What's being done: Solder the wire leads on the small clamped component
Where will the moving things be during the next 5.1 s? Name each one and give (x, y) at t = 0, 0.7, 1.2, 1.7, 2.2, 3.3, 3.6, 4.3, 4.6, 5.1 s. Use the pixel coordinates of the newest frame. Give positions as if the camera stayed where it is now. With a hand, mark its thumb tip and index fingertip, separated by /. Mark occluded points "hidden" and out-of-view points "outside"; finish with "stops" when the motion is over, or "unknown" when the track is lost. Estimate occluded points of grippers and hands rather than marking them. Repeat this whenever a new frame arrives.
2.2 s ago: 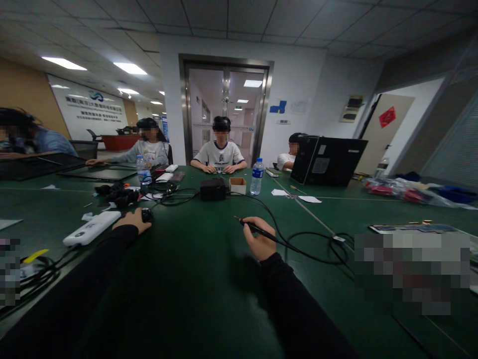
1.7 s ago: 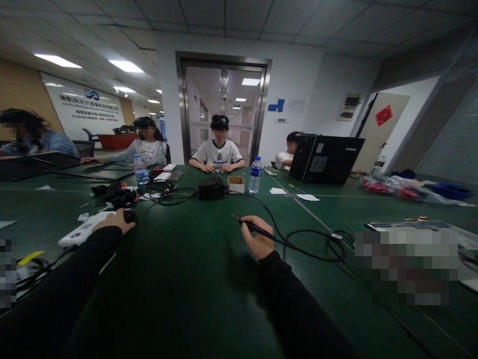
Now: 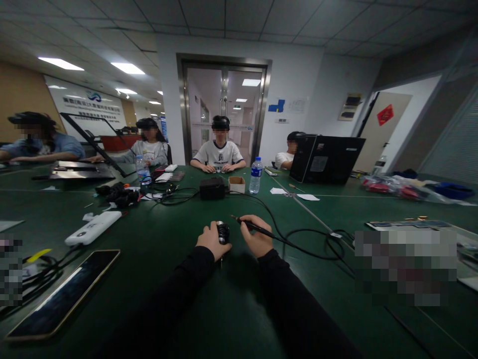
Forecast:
left hand: (230, 244)/(218, 225) (221, 214)/(219, 224) (220, 221)/(220, 216) stops
right hand: (244, 223)/(240, 222) (243, 223)/(238, 223) (237, 226)/(233, 226) stops

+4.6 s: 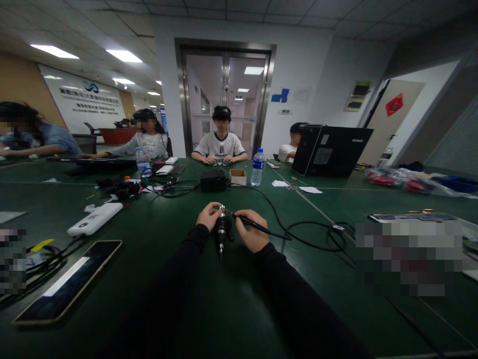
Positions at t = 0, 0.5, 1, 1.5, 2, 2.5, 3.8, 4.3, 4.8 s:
black cylindrical motor component with metal tip: (222, 227) (221, 228) (221, 228) (222, 228) (222, 228) (222, 232) (159, 208) (137, 207) (152, 207)
left hand: (222, 212)/(222, 207) (221, 212)/(222, 207) (220, 212)/(222, 206) (220, 212)/(221, 206) (220, 212)/(221, 207) (224, 210)/(217, 209) (164, 215)/(158, 201) (143, 214)/(136, 199) (159, 214)/(150, 202)
right hand: (239, 218)/(234, 217) (238, 219)/(233, 218) (238, 219)/(233, 218) (239, 218)/(234, 217) (239, 218)/(234, 218) (245, 214)/(240, 214) stops

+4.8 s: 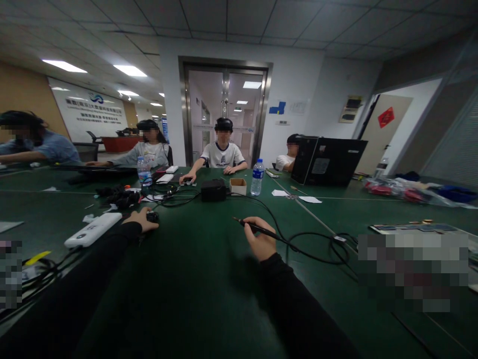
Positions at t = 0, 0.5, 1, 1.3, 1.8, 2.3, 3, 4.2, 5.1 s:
black corded soldering iron: (258, 228) (258, 228) (259, 227) (258, 227) (255, 230) (252, 236) stops
black cylindrical motor component with metal tip: (152, 217) (215, 231) (224, 242) stops
left hand: (158, 224)/(150, 211) (221, 239)/(214, 220) (230, 222)/(219, 221) (226, 220)/(225, 226) (224, 223)/(225, 218) stops
right hand: (247, 224)/(243, 224) (248, 223)/(244, 223) (248, 224)/(244, 223) (247, 224)/(243, 223) (244, 226)/(239, 225) (238, 230)/(233, 229) stops

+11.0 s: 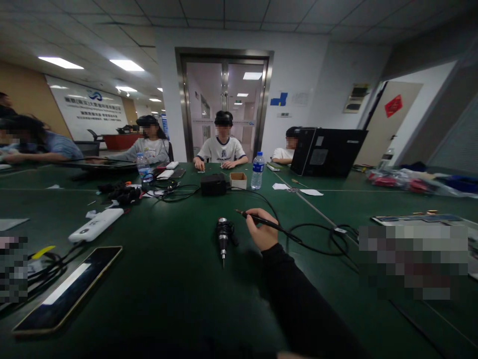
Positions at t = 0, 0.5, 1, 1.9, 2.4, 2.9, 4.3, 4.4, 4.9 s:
black cylindrical motor component with metal tip: (223, 235) (229, 230) (230, 232) (179, 215) (161, 214) (145, 212) (228, 229) (228, 230) (226, 234)

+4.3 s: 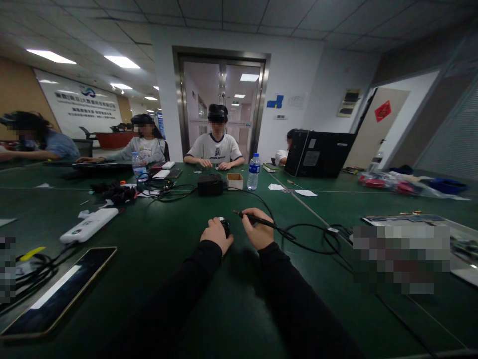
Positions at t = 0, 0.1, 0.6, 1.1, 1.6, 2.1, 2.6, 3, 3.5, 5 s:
black corded soldering iron: (257, 219) (257, 219) (255, 220) (252, 224) stops
left hand: (231, 235)/(218, 224) (233, 232)/(218, 224) (220, 214)/(221, 221) (220, 218)/(221, 212) stops
right hand: (246, 216)/(242, 216) (246, 216)/(242, 216) (244, 216)/(240, 216) (240, 219)/(236, 219) stops

